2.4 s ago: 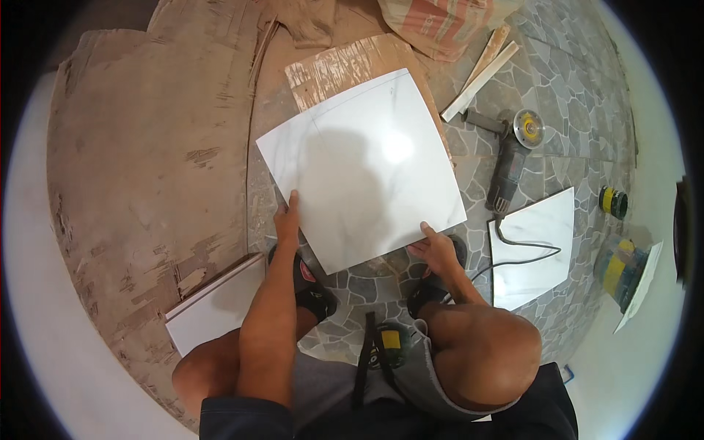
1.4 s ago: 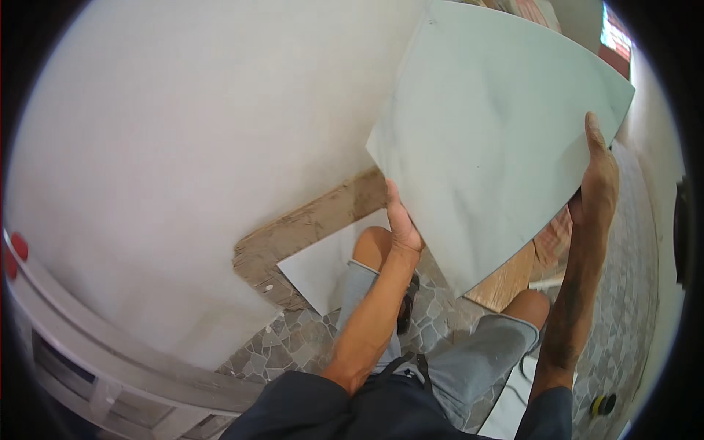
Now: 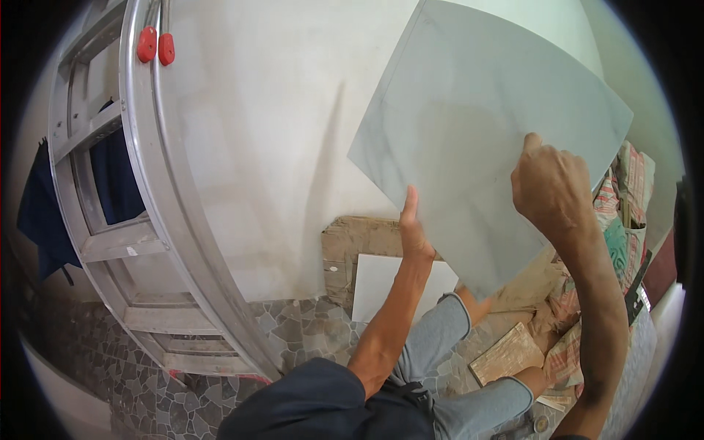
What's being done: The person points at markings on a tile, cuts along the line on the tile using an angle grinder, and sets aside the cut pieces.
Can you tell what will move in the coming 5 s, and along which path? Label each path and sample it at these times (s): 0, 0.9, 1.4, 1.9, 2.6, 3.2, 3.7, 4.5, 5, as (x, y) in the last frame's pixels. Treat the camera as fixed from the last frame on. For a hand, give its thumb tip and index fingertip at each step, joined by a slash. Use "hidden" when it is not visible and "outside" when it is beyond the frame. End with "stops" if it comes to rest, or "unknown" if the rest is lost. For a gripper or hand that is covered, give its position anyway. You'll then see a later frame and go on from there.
large white marble-look tile: (484, 137) (507, 154) (503, 153) (503, 153) (514, 189) (556, 233) (553, 224) (541, 222) (558, 225)
left hand: (408, 187)/(436, 176) (429, 187)/(455, 179) (425, 190)/(446, 179) (425, 207)/(436, 195) (430, 226)/(449, 219) (485, 235)/(500, 234) (485, 233)/(499, 230) (481, 240)/(496, 239) (490, 242)/(506, 241)
right hand: (532, 167)/(537, 168) (551, 184)/(558, 162) (467, 215)/(467, 198) (417, 188)/(420, 183) (399, 223)/(399, 212) (608, 300)/(611, 299) (601, 292)/(604, 288) (574, 117)/(568, 89) (564, 132)/(557, 117)

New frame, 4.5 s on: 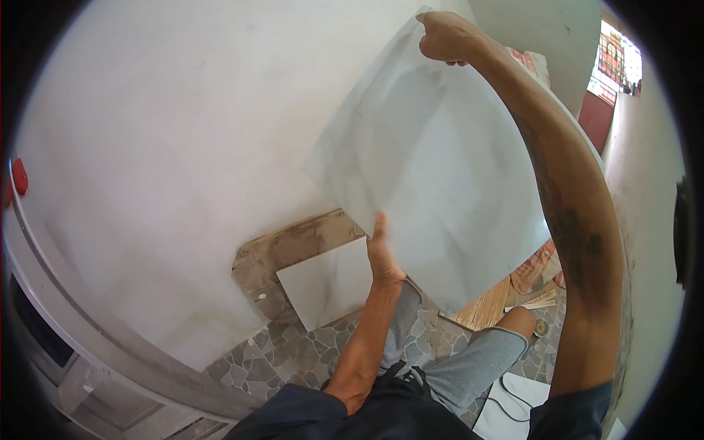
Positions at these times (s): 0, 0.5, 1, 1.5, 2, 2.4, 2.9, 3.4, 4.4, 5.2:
large white marble-look tile: (440, 165) (460, 160) (457, 166) (453, 164) (452, 162) (451, 164) (459, 164) (459, 180) (478, 184) (505, 219)
left hand: (381, 212)/(398, 201) (392, 212)/(409, 200) (393, 213)/(411, 202) (389, 214)/(408, 203) (387, 215)/(407, 204) (390, 217)/(405, 206) (393, 219)/(405, 208) (400, 287)/(409, 282) (371, 202)/(374, 203) (446, 187)/(449, 193)
right hand: (440, 43)/(425, 17) (433, 64)/(419, 51) (396, 120)/(382, 105) (397, 105)/(393, 94) (402, 100)/(396, 84) (383, 136)/(368, 112) (382, 137)/(364, 109) (425, 115)/(396, 117) (529, 50)/(532, 30) (588, 230)/(586, 235)

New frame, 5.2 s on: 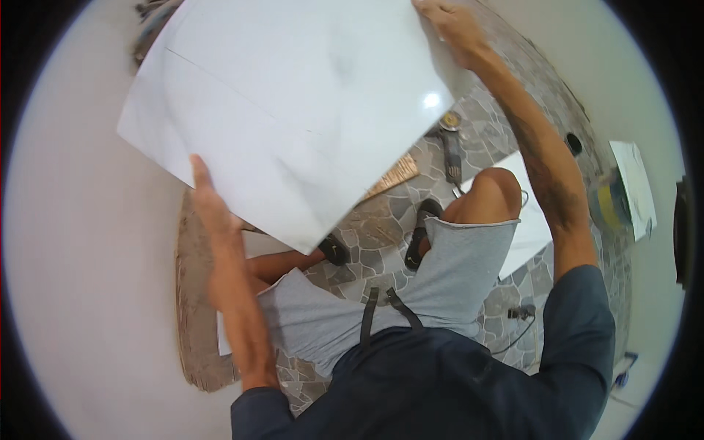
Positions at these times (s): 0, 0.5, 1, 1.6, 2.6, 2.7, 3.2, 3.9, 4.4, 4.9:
large white marble-look tile: (292, 99) (354, 126) (357, 176) (358, 172) (357, 177) (359, 176) (359, 174) (362, 146) (373, 79) (361, 148)
left hand: (196, 159)/(213, 149) (289, 126)/(293, 139) (305, 168)/(310, 182) (304, 171)/(313, 185) (305, 174)/(317, 188) (307, 172)/(318, 187) (308, 168)/(319, 185) (334, 116)/(333, 121) (320, 97)/(318, 99) (357, 161)/(357, 159)
right hand: (414, 6)/(415, 13) (438, 111)/(441, 126) (415, 166)/(417, 178) (417, 162)/(418, 169) (406, 136)/(409, 138) (409, 131)/(413, 134) (435, 182)/(445, 190) (422, 179)/(417, 181) (499, 68)/(461, 81) (400, 132)/(404, 135)

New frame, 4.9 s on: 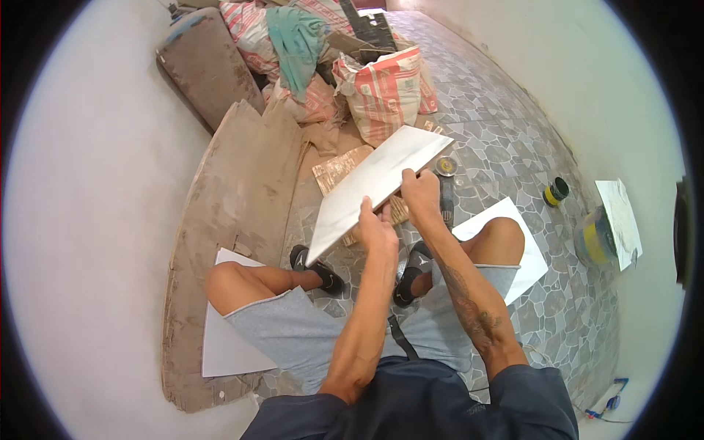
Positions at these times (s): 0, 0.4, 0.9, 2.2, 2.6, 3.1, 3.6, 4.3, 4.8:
large white marble-look tile: (368, 185) (390, 172) (391, 167) (364, 209) stops
left hand: (364, 196)/(363, 195) (354, 239)/(384, 237) (324, 162)/(327, 183) (328, 220)/(317, 225) (325, 215)/(316, 218) (323, 225)/(314, 225) (318, 228)/(313, 228) (319, 218)/(315, 217) (318, 219)/(313, 218)
right hand: (405, 173)/(408, 175) (419, 148)/(417, 152) (428, 90)/(422, 98) (392, 170)/(400, 176) (393, 170)/(399, 173) (396, 181)/(403, 184) (403, 186)/(409, 191) (403, 178)/(409, 183) (405, 181)/(405, 185)

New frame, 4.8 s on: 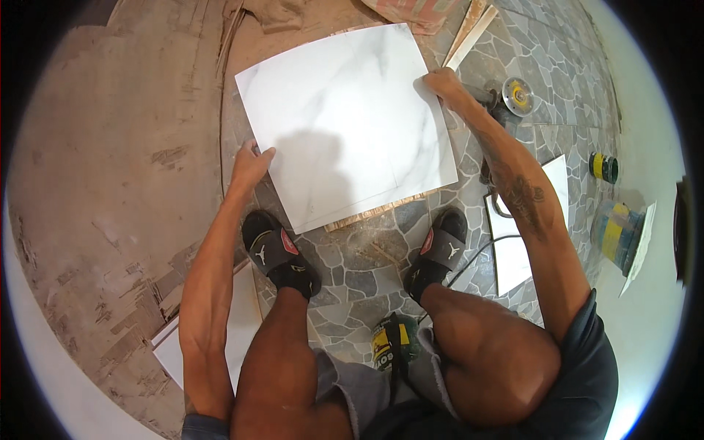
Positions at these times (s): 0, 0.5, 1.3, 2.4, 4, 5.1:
corded angle grinder: (505, 119) (505, 119) (505, 119) (505, 119) (497, 158) (387, 114)
left hand: (272, 151)/(262, 144) (282, 152)/(274, 147) (284, 178)/(283, 172) (291, 174)/(297, 170) (400, 147)/(389, 108) (328, 107)/(318, 73)
right hand: (423, 77)/(422, 84) (434, 76)/(435, 83) (442, 130)/(448, 139) (446, 130)/(448, 140) (500, 138)/(475, 138) (376, 157)/(373, 153)

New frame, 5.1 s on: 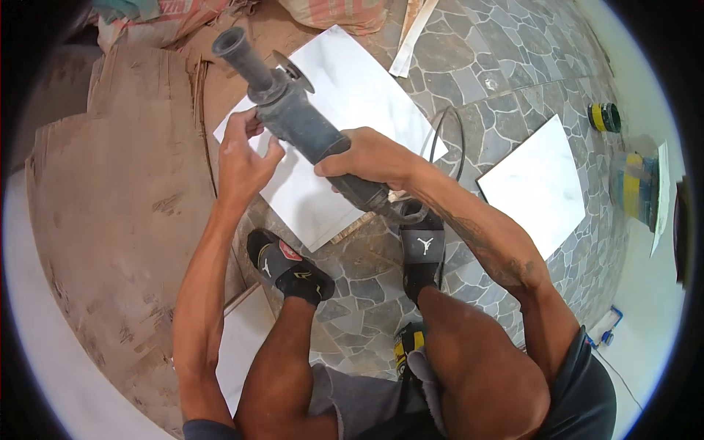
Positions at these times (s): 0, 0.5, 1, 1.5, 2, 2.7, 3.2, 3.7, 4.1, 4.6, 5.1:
corded angle grinder: (308, 130) (286, 103) (286, 82) (283, 83) (281, 84) (283, 82) (283, 84) (283, 84) (285, 86) (290, 89) (291, 92)
left hand: (277, 135)/(259, 108) (291, 79)/(291, 91) (295, 70)/(294, 80) (294, 71)/(293, 82) (294, 72)/(293, 82) (295, 71)/(293, 80) (295, 72)/(293, 81) (296, 72)/(293, 83) (298, 74)/(294, 85) (302, 77)/(298, 88) (303, 80)/(300, 91)
right hand: (322, 170)/(327, 166) (292, 138)/(308, 136) (294, 128)/(321, 113) (291, 127)/(318, 112) (293, 125)/(316, 118) (296, 124)/(316, 119) (296, 125)/(315, 120) (296, 125)/(316, 121) (295, 129)/(319, 123) (299, 134)/(323, 126) (299, 136)/(325, 129)

